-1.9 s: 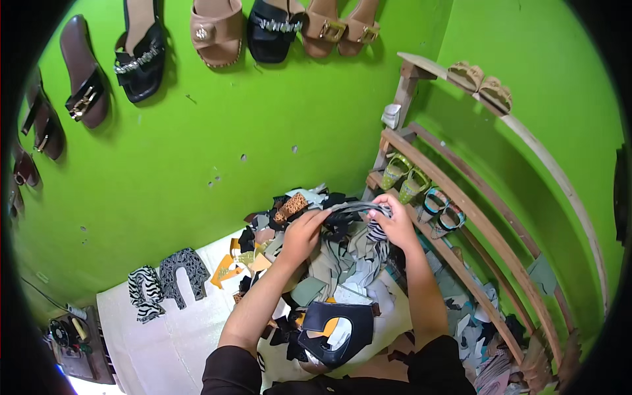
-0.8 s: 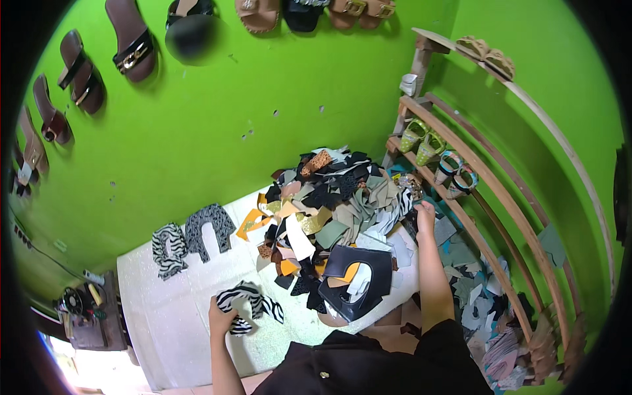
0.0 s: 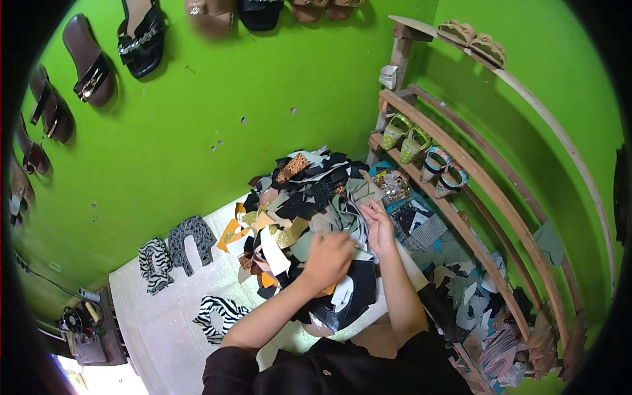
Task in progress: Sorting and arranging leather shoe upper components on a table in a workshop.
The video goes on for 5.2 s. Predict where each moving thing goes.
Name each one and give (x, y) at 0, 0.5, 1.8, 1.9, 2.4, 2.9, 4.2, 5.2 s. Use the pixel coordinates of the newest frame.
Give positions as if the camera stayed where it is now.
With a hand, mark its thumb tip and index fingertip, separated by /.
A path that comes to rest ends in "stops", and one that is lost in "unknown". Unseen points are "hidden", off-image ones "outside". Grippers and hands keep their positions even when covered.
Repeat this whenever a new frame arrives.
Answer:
small zebra-print pieces with pale backing: hidden hidden (368, 223) (359, 231) (395, 242) (312, 298) (234, 359) (238, 357)
gray-green leather pieces: (306, 245) (306, 245) (329, 225) (335, 222) (328, 215) (298, 255) hidden hidden
left hand: (348, 257)/(356, 240) (346, 238)/(356, 229) (343, 246)/(348, 226) (346, 235)/(324, 210) (334, 204)/(321, 190) (296, 306)/(279, 282) (222, 366)/(219, 364) (240, 363)/(236, 354)
right hand: (372, 214)/(370, 199) (364, 224)/(375, 200) (366, 233)/(367, 229) (354, 244)/(350, 226) (389, 249)/(389, 236) (313, 300)/(312, 288) (263, 346)/(257, 350) (246, 350)/(243, 346)

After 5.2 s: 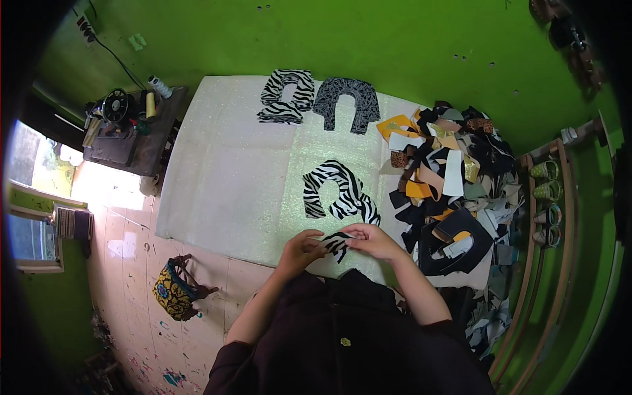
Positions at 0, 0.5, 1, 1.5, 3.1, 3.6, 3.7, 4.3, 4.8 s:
zebra-print U-shaped uppers bunch: (333, 182) (333, 182) (333, 182) (333, 182) (353, 184) (329, 184) (330, 185) (322, 182) (303, 175)
small zebra-print pieces with pale backing: (335, 243) (340, 243) (342, 247) (290, 131) (281, 114) stops
left hand: (325, 249)/(324, 237) (340, 254)/(327, 238) (336, 252)/(334, 247) (284, 135)/(281, 120) (302, 169)/(302, 162) (300, 176)/(289, 169) (315, 193)/(298, 181) (304, 191)/(307, 184) (300, 176)/(294, 177)
right hand: (346, 240)/(340, 233) (348, 240)/(345, 230) (351, 245)/(347, 240) (305, 139)/(308, 132) (362, 170)/(364, 167) (339, 182)/(348, 168) (340, 190)/(353, 176) (325, 196)/(337, 185) (308, 181)/(311, 180)

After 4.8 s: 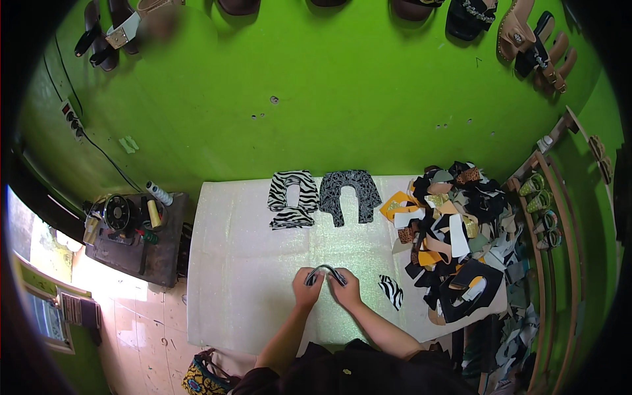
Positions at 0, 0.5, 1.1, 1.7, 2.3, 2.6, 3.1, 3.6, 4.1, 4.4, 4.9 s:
zebra-print U-shaped uppers bunch: (325, 271) (310, 235) (296, 186) stops
small zebra-print piece: (391, 291) (391, 291) hidden hidden hidden hidden hidden (385, 284) (376, 291) (382, 299) (337, 296)
left hand: (322, 272)/(317, 273) (289, 239)/(294, 233) (283, 190)/(276, 185) (293, 197)/(275, 179) (293, 191)/(275, 183) (293, 194)/(274, 181) (283, 187)/(268, 175) (298, 286)/(293, 269) (357, 304)/(358, 291) (375, 301)/(376, 292) (328, 302)/(331, 293)
right hand: (331, 275)/(333, 273) (322, 241)/(328, 231) (316, 191)/(316, 185) (302, 194)/(310, 179) (299, 185)/(307, 177) (301, 184)/(307, 178) (304, 184)/(313, 175) (387, 279)/(394, 266) (376, 297)/(383, 290) (376, 306)/(378, 295) (348, 298)/(345, 292)

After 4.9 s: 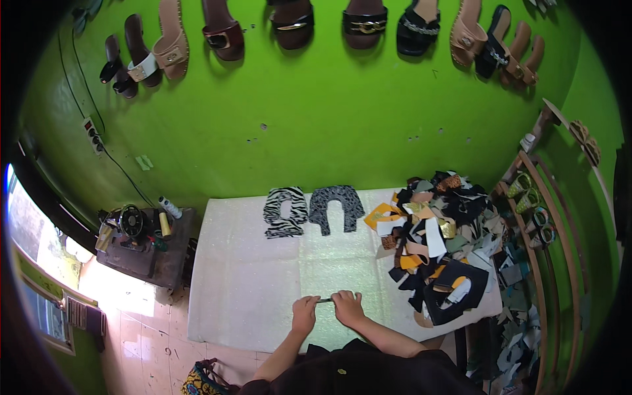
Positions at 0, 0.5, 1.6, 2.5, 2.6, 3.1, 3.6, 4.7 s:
small zebra-print piece: (325, 300) (292, 237) (285, 228) stops
black U-shaped leather uppers: (454, 290) (454, 290) (454, 290) (454, 289) (456, 289) (458, 292) (451, 296) (454, 267)
white U-shaped leather upper: (479, 266) (479, 266) (479, 266) (479, 266) (483, 272) stops
left hand: (317, 306)/(320, 298) (281, 246)/(277, 234) (281, 270)/(279, 268) (416, 278)/(416, 269) (424, 270)/(424, 261) (448, 265)/(450, 257) (450, 288)/(459, 274) (441, 271)/(445, 252)
right hand: (337, 303)/(334, 298) (305, 246)/(310, 239) (317, 266)/(320, 256) (481, 277)/(484, 271) (492, 276)/(494, 271) (470, 261)/(479, 245) (468, 293)/(471, 285) (483, 272)/(493, 265)

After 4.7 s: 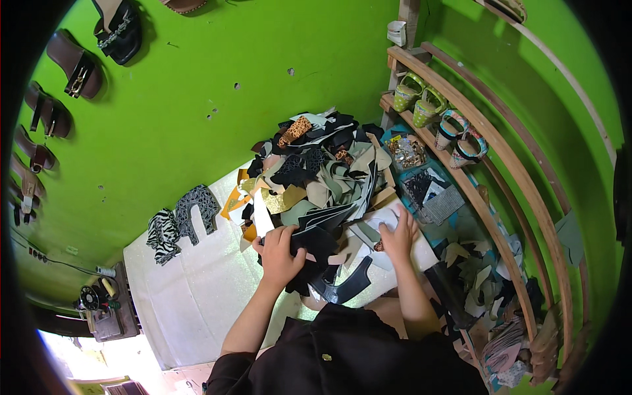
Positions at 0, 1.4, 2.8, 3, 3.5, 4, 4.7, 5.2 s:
black U-shaped leather uppers: (318, 240) (329, 305) (323, 301) (329, 298) (368, 285) (359, 278) (349, 279) (349, 279)
white U-shaped leather upper: (385, 225) (383, 246) hidden hidden hidden hidden hidden hidden
zebra-print U-shaped uppers with green backing: hidden hidden (247, 306) (242, 305) (259, 294) (268, 290) (259, 296) (246, 303)
small zebra-print piece: hidden hidden hidden hidden hidden hidden (374, 266) (274, 307)
pale blue leather uppers stack: (351, 212) (348, 244) stops
left hand: (301, 251)/(295, 228) (321, 275)/(324, 253) (234, 300)/(242, 303) (231, 298)/(239, 301) (250, 288)/(257, 290) (260, 285)/(267, 287) (253, 291)/(257, 290) (237, 302)/(243, 292)
right hand: (385, 223)/(398, 209) (405, 252)/(409, 246) (298, 315)/(303, 296) (319, 335)/(325, 319) (431, 252)/(393, 262) (395, 229)/(398, 219) (378, 272)/(382, 268) (274, 320)/(274, 310)

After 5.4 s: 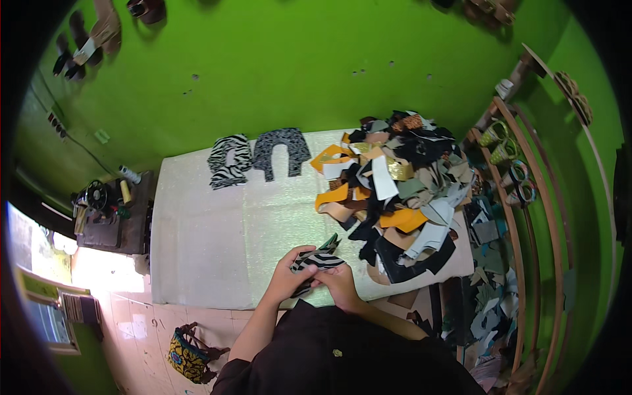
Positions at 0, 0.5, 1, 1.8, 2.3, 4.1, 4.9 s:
zebra-print U-shaped uppers with green backing: (314, 259) (271, 265) (258, 261) (236, 248) (235, 232) (230, 148) (228, 149)
small zebra-print piece: (320, 261) (271, 261) (260, 251) (266, 228) stops
left hand: (314, 263)/(315, 251) (272, 269)/(276, 259) (252, 250)/(257, 249) (230, 248)/(225, 234) (229, 250)/(225, 240) (220, 154)/(217, 148) (259, 230)/(259, 229)
right hand: (313, 268)/(312, 263) (285, 267)/(285, 250) (267, 243)/(270, 236) (251, 253)/(251, 247) (253, 236)/(253, 225) (250, 155)/(251, 150) (275, 233)/(277, 225)

